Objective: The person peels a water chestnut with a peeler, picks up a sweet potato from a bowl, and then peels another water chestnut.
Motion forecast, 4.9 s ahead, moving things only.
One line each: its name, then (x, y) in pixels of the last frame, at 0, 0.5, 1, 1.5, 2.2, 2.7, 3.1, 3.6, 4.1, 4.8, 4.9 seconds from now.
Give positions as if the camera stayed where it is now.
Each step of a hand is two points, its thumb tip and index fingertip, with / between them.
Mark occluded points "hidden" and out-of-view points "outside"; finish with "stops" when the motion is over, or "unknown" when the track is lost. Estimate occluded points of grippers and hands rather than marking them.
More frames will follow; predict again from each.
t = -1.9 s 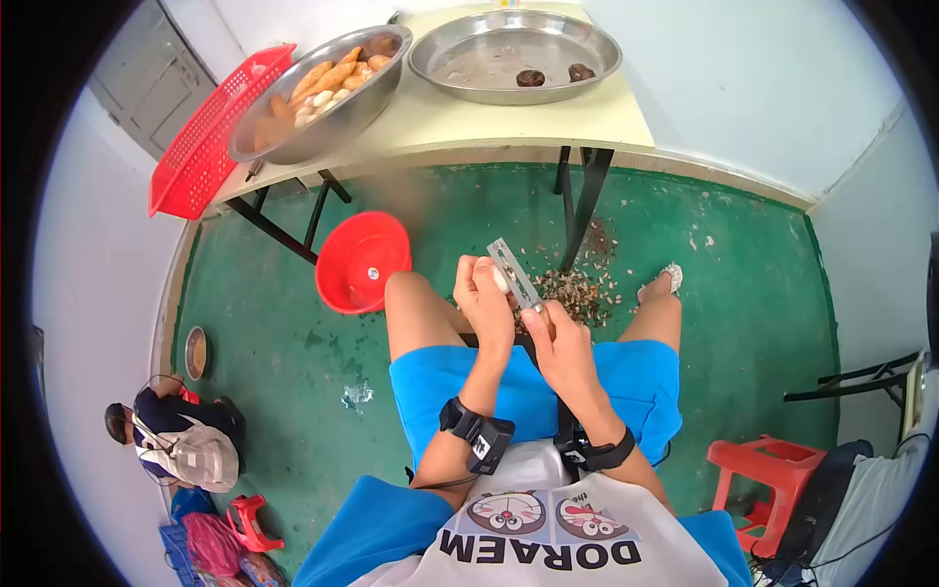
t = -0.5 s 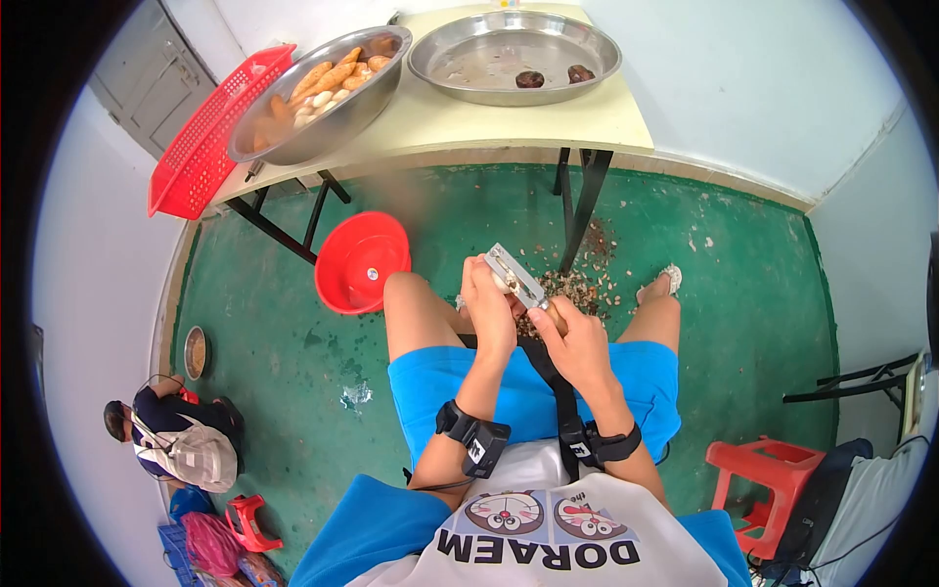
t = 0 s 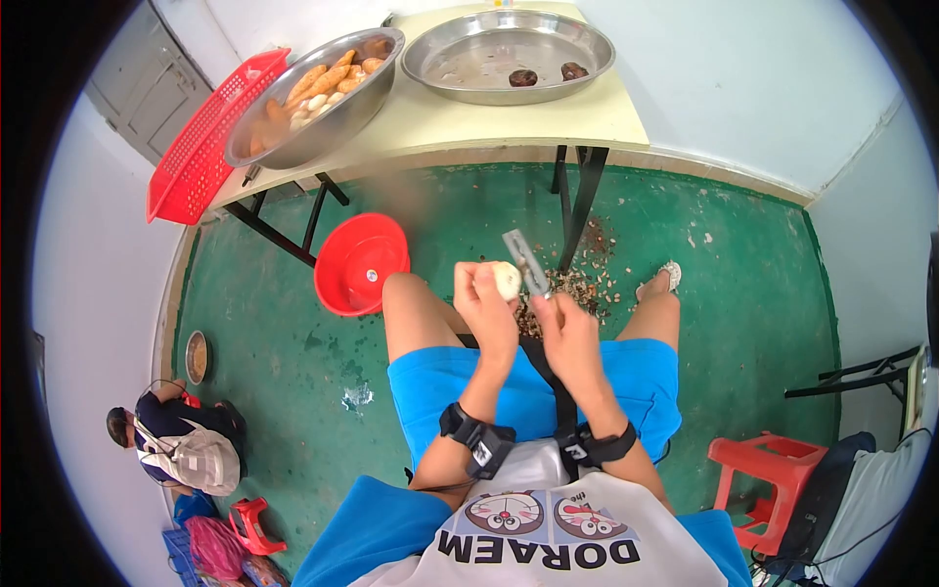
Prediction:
metal peeler with wooden handle: (534, 276) (521, 291) (523, 289) (566, 269) (562, 272) (581, 265) (564, 272) (527, 290) (526, 287) stops
left hand: (477, 262)/(489, 273) (468, 259)/(488, 271) (473, 260)/(486, 275) (488, 252)/(511, 262) (532, 258)/(516, 267) (484, 250)/(513, 263) (499, 247)/(533, 252) (475, 246)/(514, 252) (473, 253)/(493, 251) (481, 257)/(498, 258) (484, 258)/(499, 259)
right hand: (534, 302)/(547, 320) (530, 315)/(548, 323) (528, 311)/(544, 325) (568, 290)/(583, 297) (568, 296)/(586, 296) (571, 289)/(585, 294) (556, 300)/(568, 299) (537, 315)/(548, 307) stops

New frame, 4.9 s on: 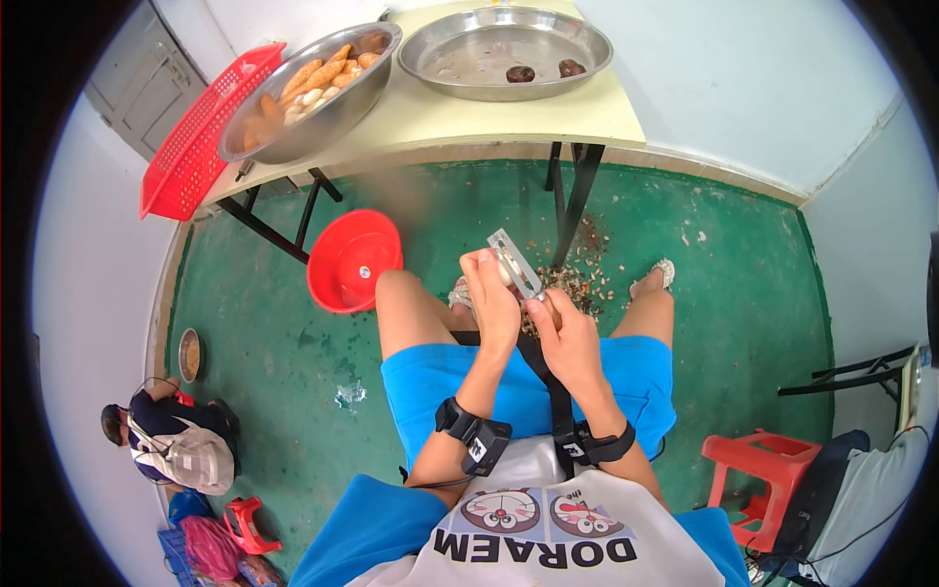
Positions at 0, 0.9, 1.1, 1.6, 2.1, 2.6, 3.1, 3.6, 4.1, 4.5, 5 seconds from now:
peeled white water chestnut: (502, 271) (516, 277) (513, 277) (522, 274) (515, 267) (524, 269) (505, 270) (494, 268) (490, 268) (495, 273) (499, 264)
metal peeler with wooden handle: (524, 277) (565, 266) (565, 266) (591, 260) (565, 262) (574, 261) (549, 276) (524, 294) (518, 292) (518, 284) (547, 273)
left hand: (479, 254)/(494, 255) (528, 259)/(529, 264) (538, 265)/(532, 268) (505, 250)/(535, 250) (505, 245)/(530, 247) (517, 255)/(540, 241) (473, 236)/(513, 253) (462, 237)/(506, 263) (471, 245)/(492, 256) (467, 249)/(492, 259) (472, 236)/(503, 250)
right hand: (532, 304)/(542, 303) (567, 289)/(586, 284) (568, 290)/(586, 284) (587, 281)/(598, 285) (564, 288)/(568, 291) (569, 289)/(568, 293) (550, 304)/(557, 299) (530, 320)/(545, 308) (528, 317)/(537, 320) (528, 310)/(534, 322) (551, 302)/(557, 306)

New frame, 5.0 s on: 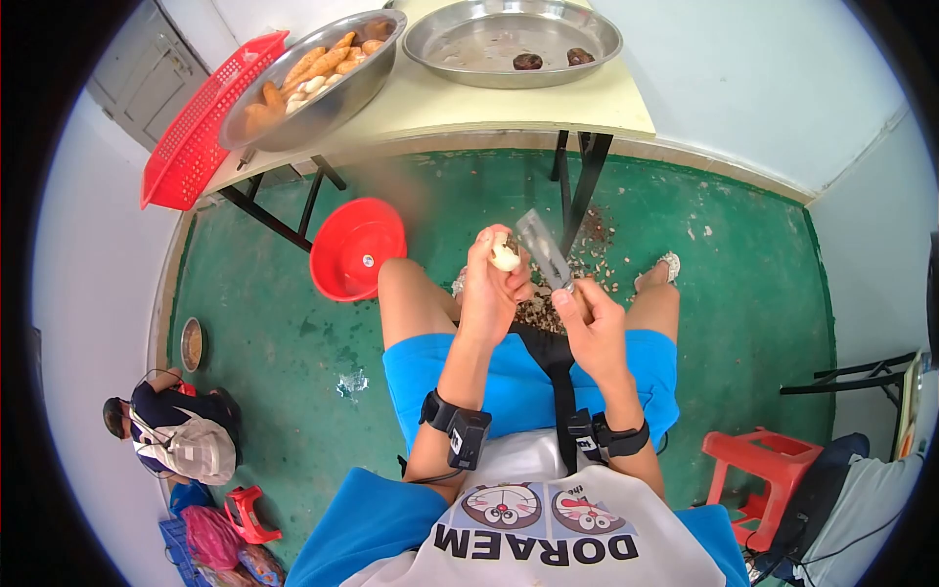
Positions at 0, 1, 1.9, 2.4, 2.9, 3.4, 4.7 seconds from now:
peeled white water chestnut: (505, 254) (550, 283) (490, 258) stops
metal peeler with wooden handle: (553, 264) (611, 253) (543, 275) (528, 299) stops
left hand: (477, 225)/(509, 239) (545, 247)/(547, 268) (459, 231)/(502, 242) (458, 228)/(499, 241) (452, 230)/(493, 246) (460, 237)/(477, 235) (460, 233)/(489, 239)
right hand: (557, 294)/(563, 298) (575, 284)/(573, 287) (544, 305)/(555, 301) (537, 326)/(550, 318) (541, 327)/(555, 326) (545, 327)/(565, 340) (541, 326)/(561, 337)

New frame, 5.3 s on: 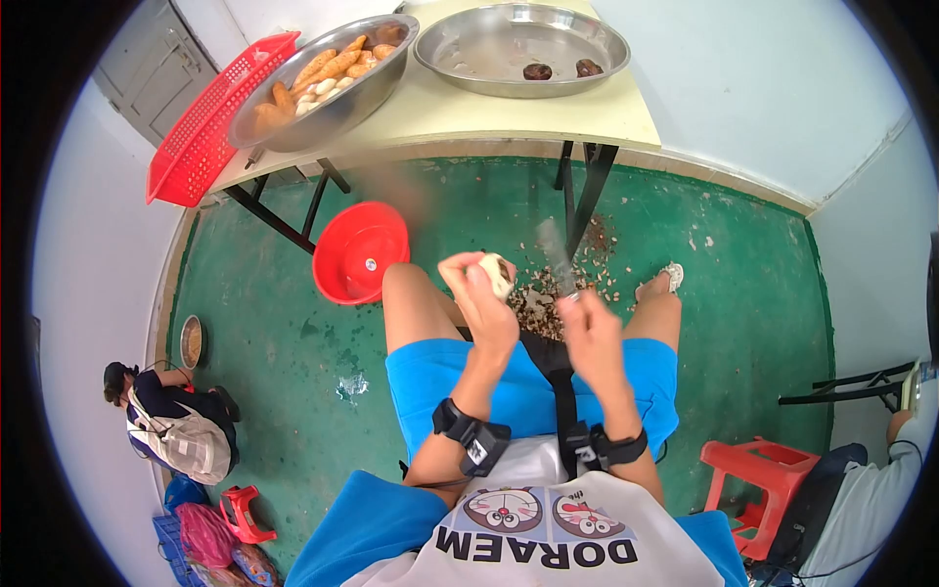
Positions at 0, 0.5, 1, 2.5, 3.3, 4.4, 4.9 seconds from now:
peeled white water chestnut: (496, 276) (493, 263) (495, 264) (483, 255) (505, 269) (528, 292) (520, 261)
metal peeler with wooden handle: (563, 276) (547, 303) (544, 312) (524, 307) (541, 287) (554, 278) (582, 266)
left hand: (468, 264)/(478, 256) (457, 239)/(495, 240) (466, 241)/(490, 244) (452, 235)/(469, 242) (473, 244)/(499, 249) (507, 282)/(506, 272) (497, 241)/(525, 230)
right hand: (563, 299)/(574, 317) (553, 329)/(571, 339) (554, 339)/(574, 348) (534, 334)/(547, 346) (544, 317)/(557, 318) (556, 296)/(569, 320) (576, 294)/(587, 322)

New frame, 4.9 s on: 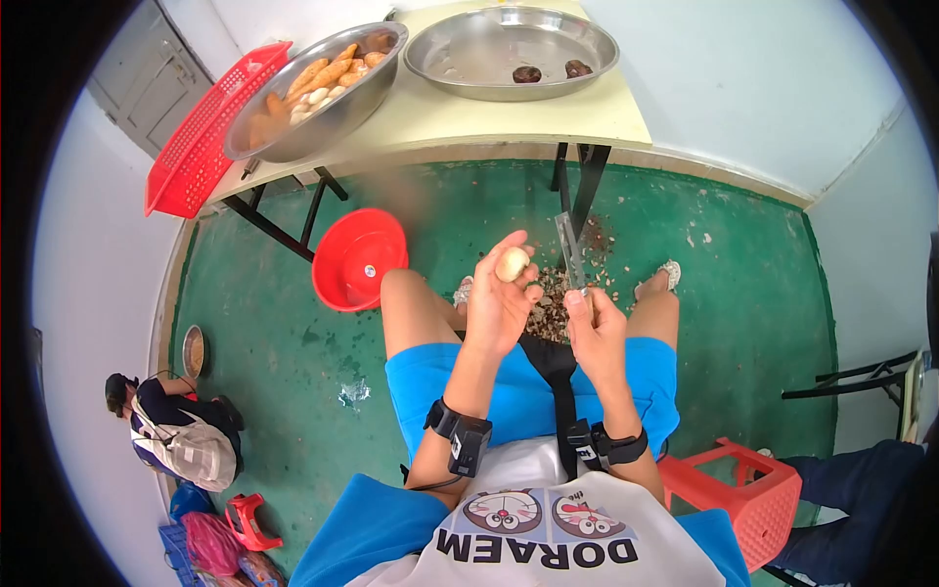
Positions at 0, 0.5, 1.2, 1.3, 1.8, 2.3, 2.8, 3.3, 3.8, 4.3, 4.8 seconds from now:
peeled white water chestnut: (512, 264) (501, 263) (487, 260) (485, 263) (488, 265) (484, 265) (489, 265) (479, 260) (487, 260) (489, 263) (490, 268)
metal peeler with wooden handle: (575, 267) (559, 277) (533, 290) (529, 296) (523, 308) (520, 310) (524, 313) (510, 305) (522, 306) (522, 308) (527, 318)
left hand: (489, 245)/(516, 233) (471, 244)/(520, 243) (458, 239)/(496, 242) (455, 241)/(493, 247) (449, 244)/(494, 244) (449, 246)/(484, 248) (463, 245)/(487, 248) (450, 242)/(473, 245) (457, 238)/(498, 236) (462, 241)/(497, 243) (466, 244)/(508, 246)
right hand: (569, 295)/(581, 322) (556, 305)/(562, 317) (538, 320)/(551, 325) (534, 325)/(549, 329) (530, 337)/(549, 340) (530, 339)/(547, 344) (534, 338)/(551, 355) (519, 329)/(531, 333) (530, 329)/(550, 346) (531, 333)/(555, 349) (539, 336)/(551, 361)

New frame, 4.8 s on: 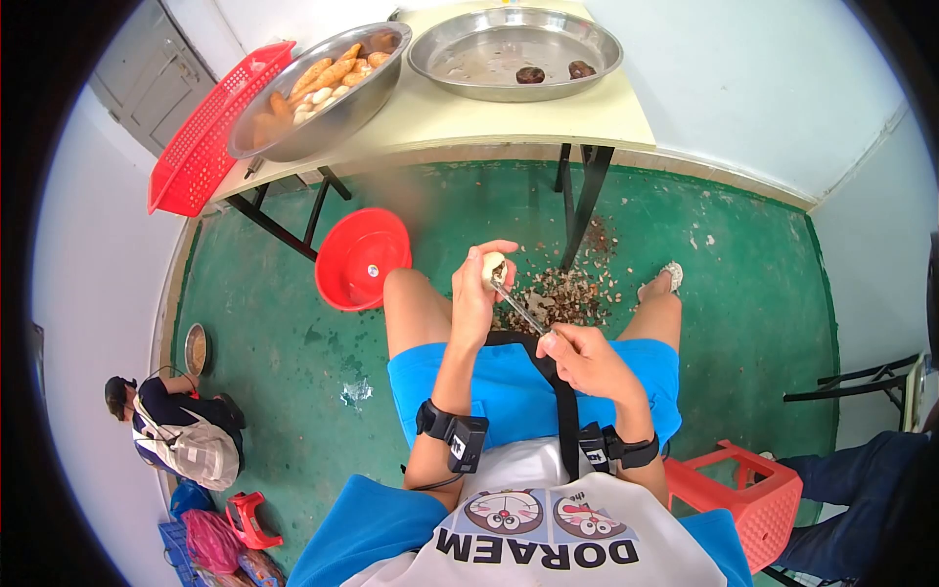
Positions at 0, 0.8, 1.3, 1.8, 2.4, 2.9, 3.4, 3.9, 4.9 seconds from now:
peeled white water chestnut: (494, 270) (499, 263) (495, 270) (493, 264) (484, 264) (487, 264) (483, 259) (508, 266) (540, 285)
metal peeler with wooden handle: (531, 320) (557, 290) (529, 317) (527, 315) (527, 317) (529, 319) (520, 310) (571, 288) (609, 268)
left hand: (471, 245)/(513, 248) (473, 245)/(505, 232) (464, 250)/(506, 250) (465, 243)/(504, 238) (452, 250)/(493, 240) (459, 254)/(491, 239) (459, 253)/(484, 236) (486, 249)/(514, 231) (526, 262)/(556, 266)
right hand: (544, 338)/(555, 363) (561, 311)/(570, 339) (537, 341)/(562, 359) (537, 339)/(563, 356) (537, 343)/(562, 359) (540, 341)/(555, 360) (530, 336)/(546, 356) (545, 321)/(556, 323) (593, 289)/(597, 285)

